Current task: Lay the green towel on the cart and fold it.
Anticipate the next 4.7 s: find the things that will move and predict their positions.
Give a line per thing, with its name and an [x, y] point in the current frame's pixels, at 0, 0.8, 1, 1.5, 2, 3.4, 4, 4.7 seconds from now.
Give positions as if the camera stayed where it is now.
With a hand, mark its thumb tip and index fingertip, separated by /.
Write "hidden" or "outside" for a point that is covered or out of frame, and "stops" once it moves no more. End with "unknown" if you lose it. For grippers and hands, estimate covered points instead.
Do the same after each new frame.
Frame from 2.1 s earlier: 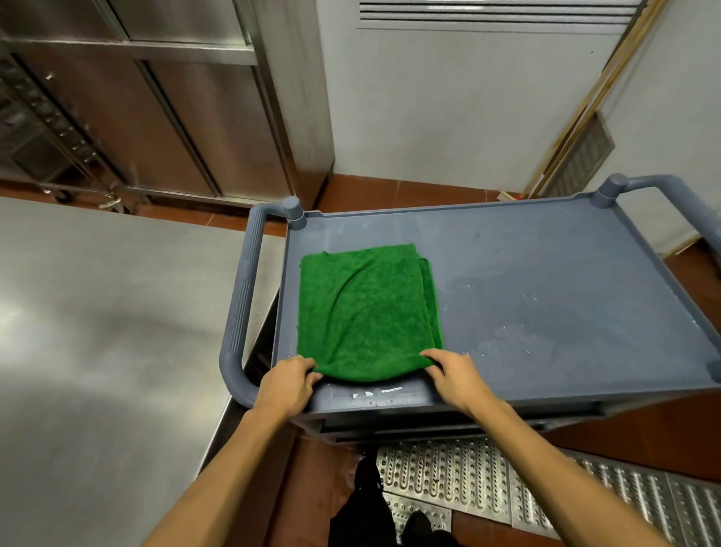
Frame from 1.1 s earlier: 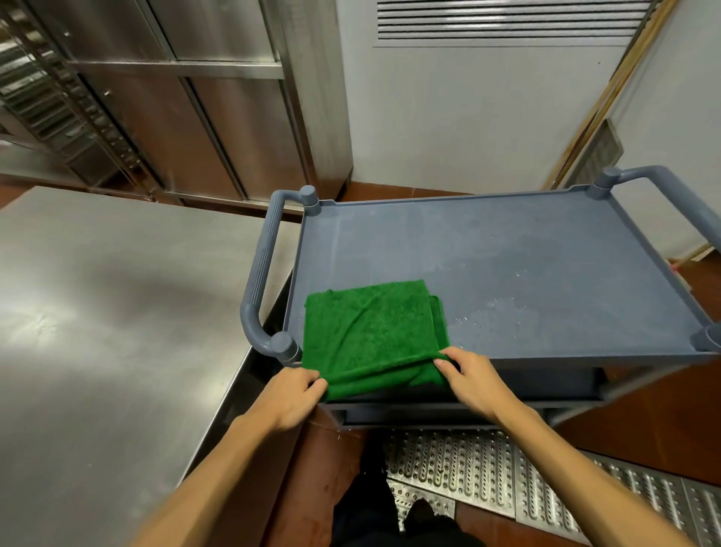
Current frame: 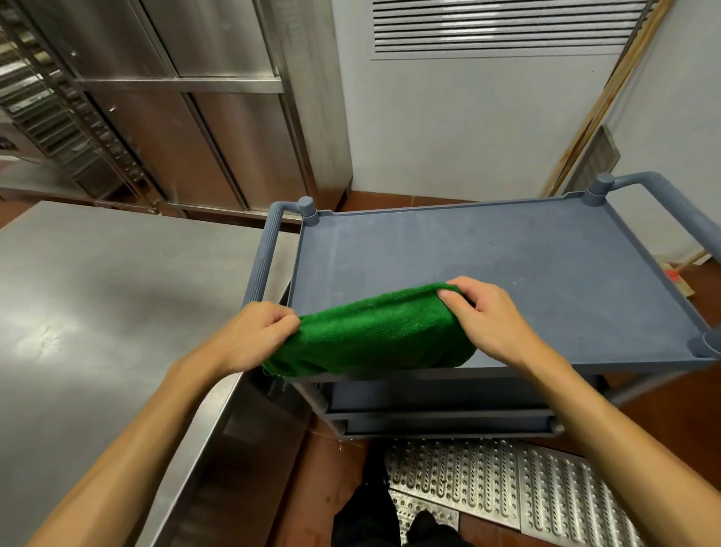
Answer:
green towel: [374, 335] [342, 216] [339, 182] [341, 184] [349, 250] [363, 311] [370, 343] [398, 353]
left hand: [295, 321]/[277, 336] [278, 172]/[264, 189] [282, 142]/[272, 159] [297, 170]/[292, 174] [310, 275]/[307, 279] [320, 355]/[321, 365] [322, 394]/[315, 388] [339, 362]/[327, 355]
right hand: [443, 291]/[438, 303] [410, 151]/[405, 161] [400, 119]/[396, 128] [395, 152]/[389, 155] [396, 268]/[394, 270] [423, 343]/[423, 349] [436, 364]/[445, 384] [476, 339]/[493, 358]

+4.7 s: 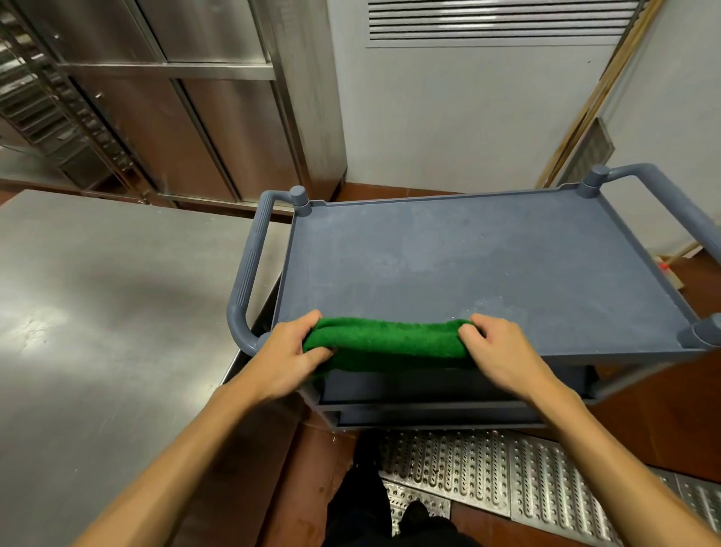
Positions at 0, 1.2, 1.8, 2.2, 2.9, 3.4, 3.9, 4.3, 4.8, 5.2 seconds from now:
green towel: [388, 342] [428, 186] [428, 122] [415, 216] [426, 261] [436, 297] [455, 331] [467, 341] [482, 304] [482, 258]
left hand: [328, 351]/[316, 344] [369, 184]/[350, 161] [382, 121]/[366, 110] [377, 247]/[375, 239] [373, 313]/[372, 302] [388, 340]/[374, 330] [403, 358]/[390, 354] [406, 341]/[389, 343] [404, 290]/[394, 292] [411, 220]/[399, 218]
right hand: [467, 327]/[484, 346] [500, 118]/[509, 139] [497, 79]/[488, 84] [473, 232]/[470, 233] [488, 296]/[484, 297] [504, 317]/[502, 328] [526, 332]/[531, 350] [539, 313]/[544, 334] [559, 256]/[575, 280] [568, 181]/[578, 207]

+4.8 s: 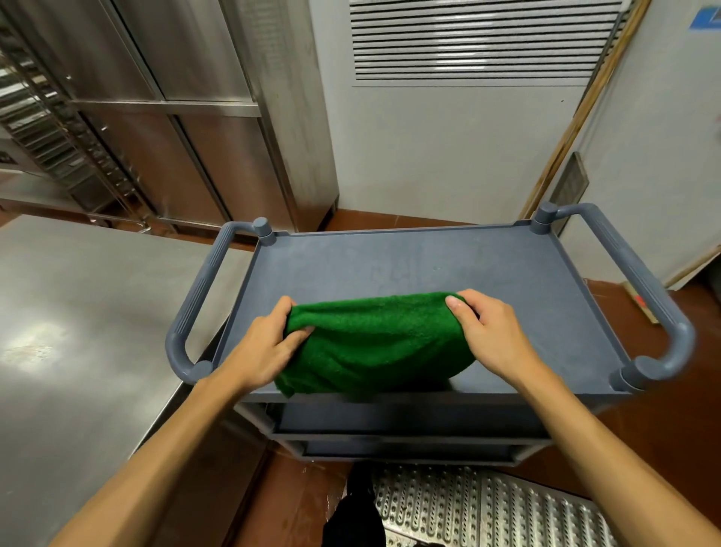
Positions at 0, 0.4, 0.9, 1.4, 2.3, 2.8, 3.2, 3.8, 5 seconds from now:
green towel: [376, 343] [378, 298] [377, 274] [378, 290] [379, 292] [376, 288] [374, 294] [375, 339] [383, 379]
left hand: [309, 327]/[295, 329] [318, 261]/[306, 259] [329, 251]/[318, 245] [344, 243]/[329, 239] [342, 311]/[320, 308] [336, 324]/[327, 327] [329, 326]/[318, 315] [316, 355]/[328, 355] [316, 343]/[329, 342]
right hand: [451, 298]/[462, 323] [457, 229]/[466, 253] [436, 224]/[431, 233] [411, 225]/[414, 236] [427, 309]/[448, 315] [423, 318]/[435, 323] [424, 324]/[431, 321] [435, 361]/[434, 340] [479, 363]/[471, 369]

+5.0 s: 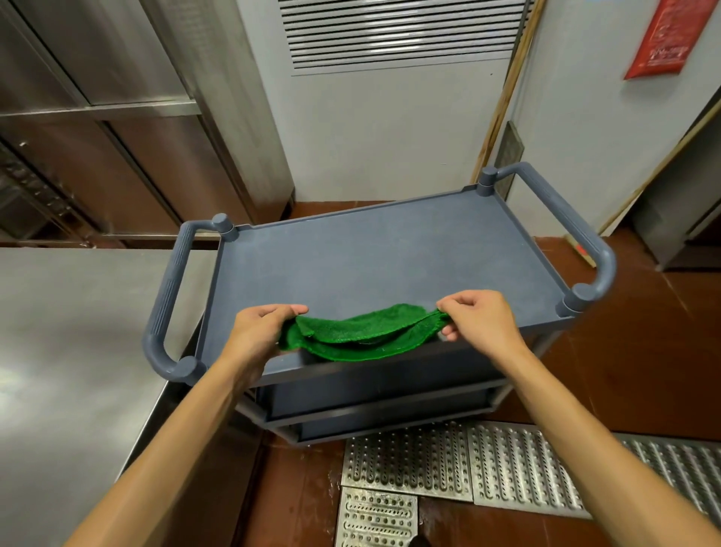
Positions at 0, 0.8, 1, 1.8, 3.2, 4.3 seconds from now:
green towel: [363, 333] [390, 301] [402, 276] [403, 164] [421, 253] [444, 329]
left hand: [297, 311]/[309, 309] [306, 249]/[319, 247] [322, 220]/[333, 219] [351, 126]/[357, 126] [374, 283]/[380, 281] [384, 352]/[392, 352]
right hand: [444, 304]/[438, 311] [472, 231]/[466, 233] [486, 201]/[480, 203] [471, 106]/[465, 111] [482, 271]/[476, 267] [522, 338]/[514, 335]

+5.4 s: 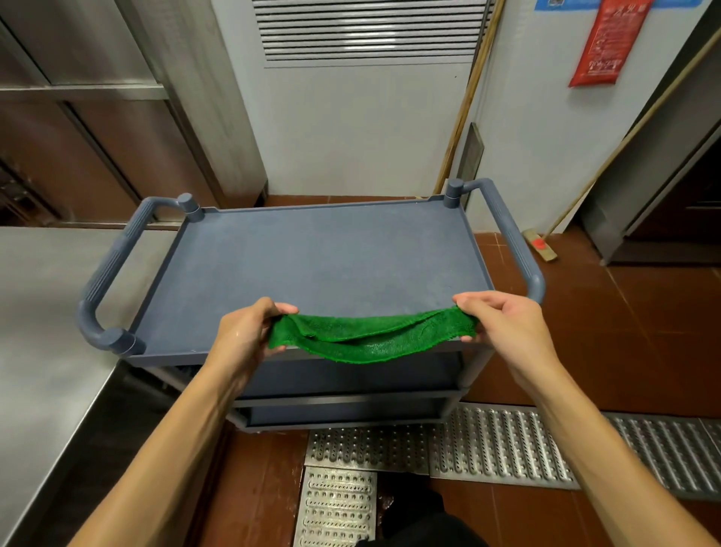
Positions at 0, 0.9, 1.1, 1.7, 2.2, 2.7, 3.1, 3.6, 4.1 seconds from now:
green towel: [371, 335] [402, 146] [405, 146] [402, 234] [402, 244] [402, 266] [402, 283] [405, 299] [404, 321]
left hand: [278, 310]/[297, 307] [351, 119]/[348, 114] [358, 134]/[356, 129] [364, 264]/[363, 259] [364, 275]/[362, 269] [360, 299]/[359, 291] [358, 317]/[357, 308] [357, 339]/[358, 330] [353, 357]/[356, 345]
right hand: [461, 298]/[455, 296] [462, 101]/[458, 101] [462, 122]/[457, 123] [447, 255]/[444, 249] [454, 273]/[448, 266] [456, 298]/[451, 288] [460, 314]/[454, 305] [467, 340]/[460, 326] [470, 360]/[461, 346]

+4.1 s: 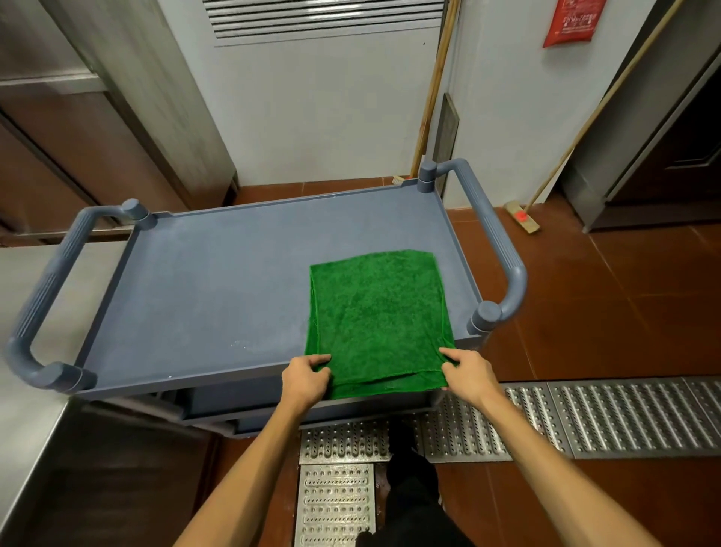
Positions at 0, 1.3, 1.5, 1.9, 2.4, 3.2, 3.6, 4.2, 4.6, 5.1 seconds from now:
green towel: [379, 324] [380, 395] [378, 411] [376, 424] [319, 396] [171, 260] [125, 178] [173, 267] [169, 289] [171, 319]
left hand: [325, 370]/[329, 355] [325, 447]/[338, 449] [322, 466]/[332, 462] [310, 476]/[326, 472] [242, 407]/[251, 397] [72, 261]/[81, 251] [24, 170]/[27, 162] [116, 323]/[123, 316] [123, 347]/[128, 343] [136, 372]/[142, 373]
right hand: [451, 362]/[441, 346] [452, 436]/[439, 438] [453, 452]/[437, 453] [448, 457]/[436, 454] [391, 363]/[377, 358] [209, 184]/[204, 182] [168, 131]/[156, 130] [217, 267]/[213, 274] [230, 295]/[220, 297] [242, 322]/[232, 322]

